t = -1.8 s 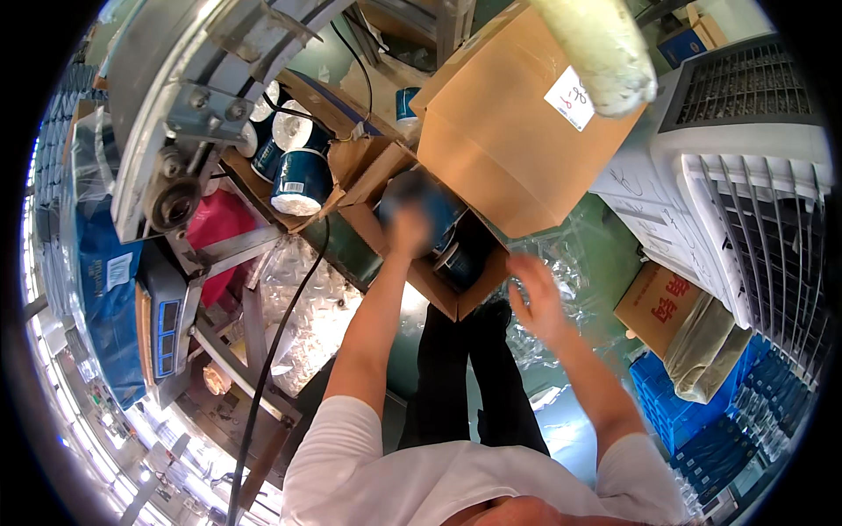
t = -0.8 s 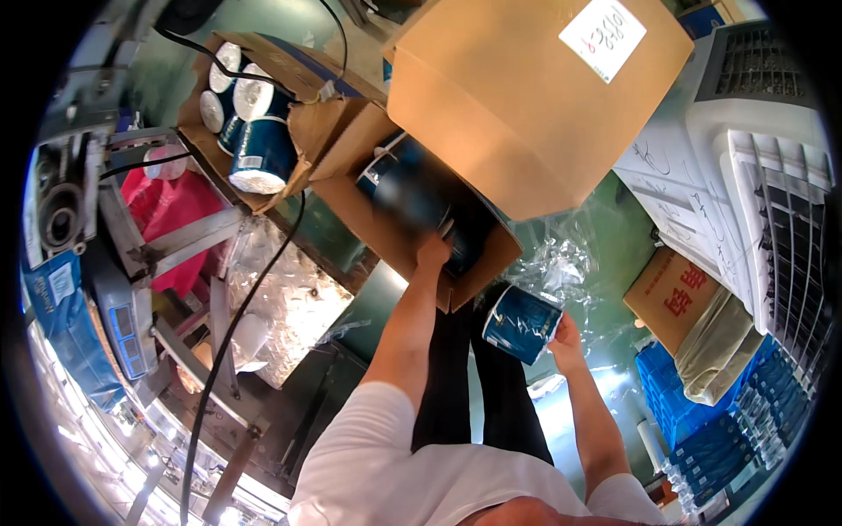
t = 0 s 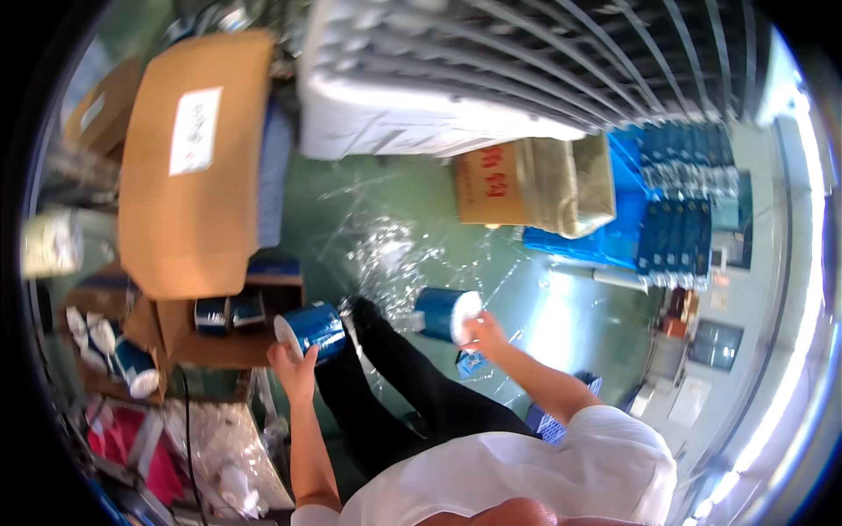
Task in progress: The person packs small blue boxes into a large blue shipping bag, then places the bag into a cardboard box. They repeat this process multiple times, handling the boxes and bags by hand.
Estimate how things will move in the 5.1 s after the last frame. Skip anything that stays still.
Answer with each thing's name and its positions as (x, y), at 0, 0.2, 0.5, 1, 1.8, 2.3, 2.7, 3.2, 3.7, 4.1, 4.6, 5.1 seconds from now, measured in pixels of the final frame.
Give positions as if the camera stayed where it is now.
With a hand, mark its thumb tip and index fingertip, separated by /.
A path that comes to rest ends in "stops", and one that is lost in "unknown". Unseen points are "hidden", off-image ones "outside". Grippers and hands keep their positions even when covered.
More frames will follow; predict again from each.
blue-wrapped paper roll: (447, 316) (630, 248) (648, 194) hidden hidden hidden hidden hidden hidden hidden hidden hidden
blue-wrapped paper roll: (311, 333) (402, 323) (515, 335) (653, 257) hidden hidden hidden hidden hidden hidden hidden hidden
blue-wrapped paper roll: (210, 314) (210, 314) (210, 314) (210, 314) (219, 320) (272, 342) (378, 346) (651, 231) hidden hidden hidden hidden
blue-wrapped paper roll: (247, 310) (247, 310) (247, 310) (247, 310) (247, 310) (247, 310) (249, 321) (251, 335) (490, 362) hidden hidden hidden
left hand: (316, 349)/(292, 346) (386, 338)/(366, 325) (492, 345)/(477, 332) (386, 326)/(378, 318) (232, 312)/(202, 297) (263, 362)/(245, 322) (274, 311)/(235, 295) (257, 351)/(224, 336) (459, 385)/(451, 351) (231, 309)/(219, 307) (206, 265)/(196, 267) (299, 386)/(282, 370)
right hand: (472, 320)/(473, 313) (607, 298)/(604, 298) (509, 356)/(519, 316) (629, 294)/(617, 299) (349, 368)/(340, 356) (303, 358)/(298, 303) (392, 351)/(386, 331) (576, 301)/(576, 300) (512, 362)/(501, 351) (542, 340)/(541, 334) (466, 349)/(463, 347) (391, 349)/(382, 344)

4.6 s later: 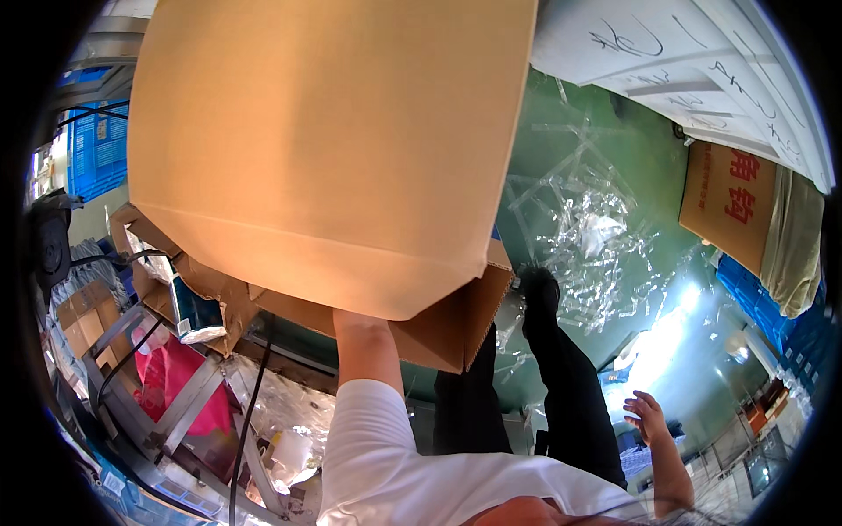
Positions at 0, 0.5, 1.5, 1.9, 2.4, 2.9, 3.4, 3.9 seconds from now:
blue-wrapped paper roll: (197, 310) (197, 310) (197, 310) (218, 292) (357, 389) (502, 390) (568, 415) (777, 421)
blue-wrapped paper roll: (164, 259) (164, 259) (164, 259) (164, 259) (164, 259) (205, 284) (187, 315) (752, 443)
left hand: (349, 182)/(334, 181) (439, 412)/(422, 380) (269, 324)/(235, 318) (217, 312)/(199, 284) (325, 335)/(342, 325) (203, 265)/(184, 269) (220, 310)/(227, 328) (725, 451)/(727, 428)
right hand: (639, 400)/(635, 393) (589, 409)/(572, 381) (686, 422)/(667, 413) (638, 426)/(627, 411) (394, 474)/(389, 341) (543, 396)/(534, 353) (597, 418)/(592, 389) (767, 446)/(763, 423)

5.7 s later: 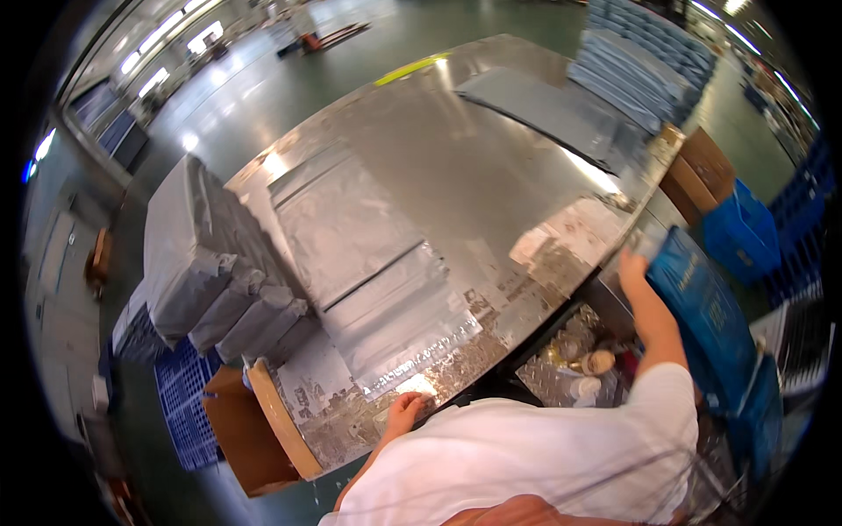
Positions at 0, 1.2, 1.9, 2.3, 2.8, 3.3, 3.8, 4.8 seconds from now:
large blue Manhua tissue pack: (701, 316) (471, 187) (455, 152) (442, 138) (450, 202) (406, 246) (397, 341) (396, 355)
gray plastic mailer bag: (368, 270) (368, 270) (368, 270) (368, 270) (368, 270) (368, 270) (368, 270) (344, 242)
left hand: (419, 400)/(421, 395) (419, 329)/(419, 326) (424, 212)/(408, 199) (398, 193)/(385, 185) (437, 251)/(423, 246) (411, 339)/(378, 300) (413, 412)/(391, 393) (328, 307)/(331, 306)
right hand: (626, 246)/(633, 258) (531, 209)/(527, 204) (510, 187)/(511, 166) (508, 165)/(509, 149) (500, 225)/(488, 236) (483, 271)/(468, 272) (458, 348)/(453, 334) (407, 257)/(407, 250)

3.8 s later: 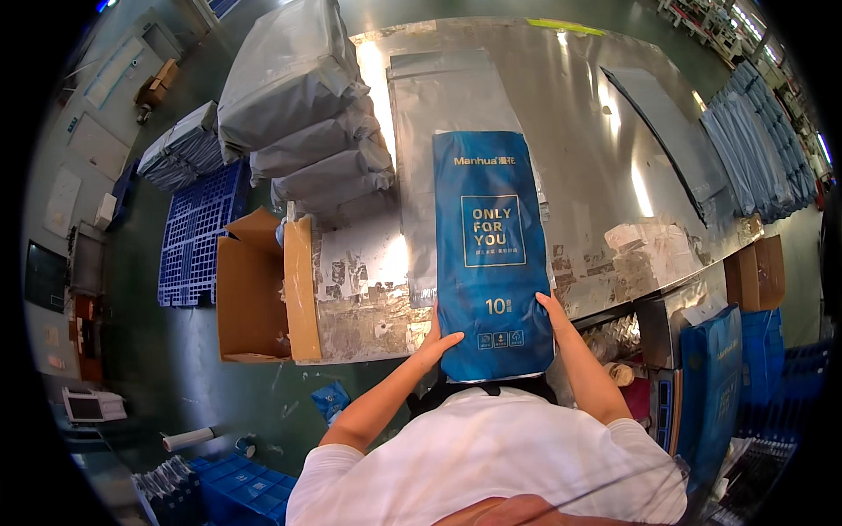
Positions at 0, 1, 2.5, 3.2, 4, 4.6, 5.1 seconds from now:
large blue Manhua tissue pack: (492, 256) (488, 275) (479, 260) hidden hidden hidden hidden
gray plastic mailer bag: (447, 112) (462, 141) (474, 220) (481, 211) (483, 208) (484, 217) (474, 175)
left hand: (461, 335)/(443, 306) (421, 192)/(423, 193) (426, 341)/(421, 339) (434, 326)/(421, 337) (437, 332)/(440, 338) (410, 309)/(428, 297) (403, 240)/(407, 254)
right hand: (538, 295)/(533, 279) (523, 186)/(524, 179) (541, 336)/(542, 332) (556, 343)/(565, 342) (437, 322)/(440, 318) (577, 314)/(565, 297) (557, 229)/(556, 242)

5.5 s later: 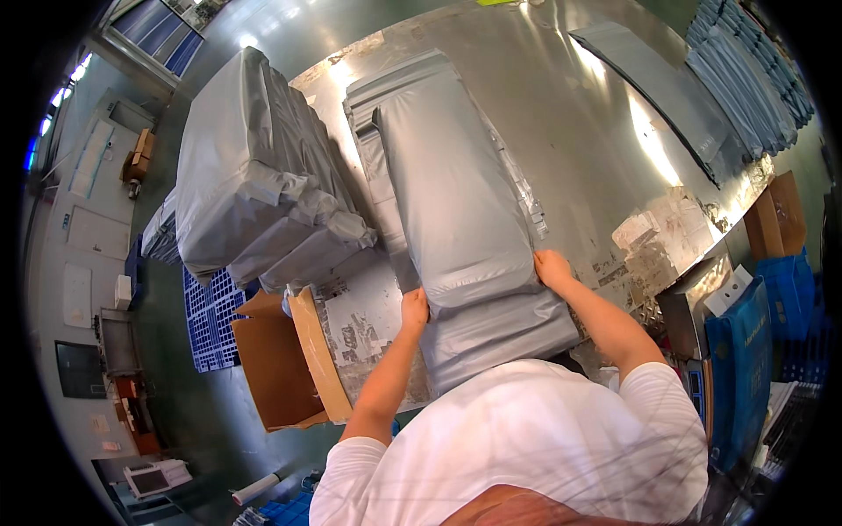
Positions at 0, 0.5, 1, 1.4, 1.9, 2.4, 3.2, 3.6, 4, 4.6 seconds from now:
large blue Manhua tissue pack: (739, 362) (739, 362) (739, 362) (739, 362) (739, 362) (739, 362) (739, 362) (739, 362) (707, 273) (612, 162)
gray plastic mailer bag: (460, 197) (457, 188) (246, 112) (186, 156) (202, 134) stops
gray plastic mailer bag: (497, 335) (497, 335) (497, 335) (497, 335) (473, 246) (466, 217) (458, 201) (466, 195) stops
left hand: (423, 285)/(425, 297) (429, 243)/(415, 220) (147, 196)/(160, 174) (119, 210)/(122, 210) (441, 191)/(433, 179) (398, 129)/(395, 125) (443, 181)/(433, 160) (463, 332)/(469, 320) (475, 308)/(479, 300) (556, 217)/(555, 223)
right hand: (530, 255)/(536, 259) (522, 220)/(504, 232) (338, 66)/(312, 80) (273, 189)/(268, 170) (584, 251)/(598, 231) (583, 255)/(597, 233) (578, 255)/(593, 233) (713, 298)/(718, 284) (673, 217)/(666, 206) (643, 193)/(639, 201)

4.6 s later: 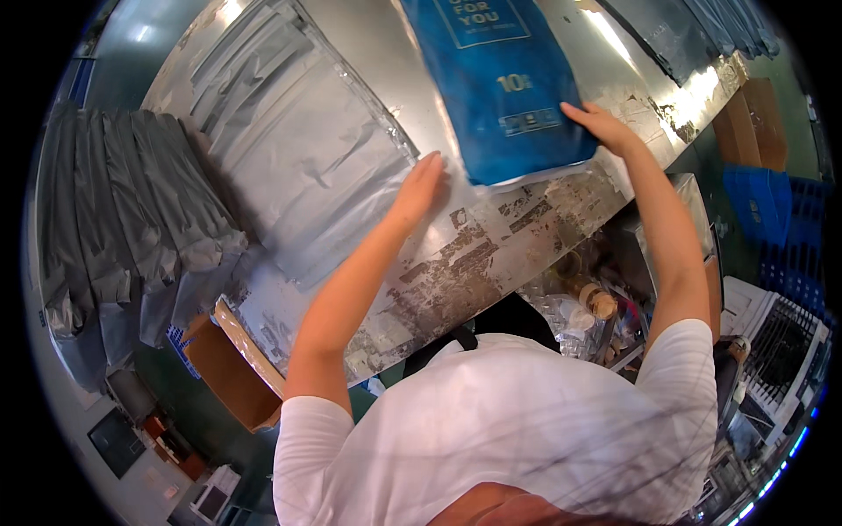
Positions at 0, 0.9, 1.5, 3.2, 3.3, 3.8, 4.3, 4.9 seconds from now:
large blue Manhua tissue pack: (500, 72) hidden (417, 184) (337, 377) (359, 351) hidden hidden hidden
gray plastic mailer bag: (309, 164) (309, 164) (309, 164) (283, 193) (289, 170) (374, 254) (333, 206) (336, 233)
left hand: (434, 158)/(442, 159) (363, 7)/(410, 34) (416, 309)/(381, 205) (288, 262)/(284, 262) (302, 259)/(299, 258) (407, 403)/(406, 398) (372, 333)/(367, 339) (375, 351)/(377, 357)
right hand: (564, 104)/(563, 110) (627, 4)/(563, 16) (532, 151)/(479, 143) (395, 181)/(400, 177) (406, 183)/(411, 182) (508, 334)/(508, 323) (489, 284)/(505, 276) (401, 280)/(398, 261)

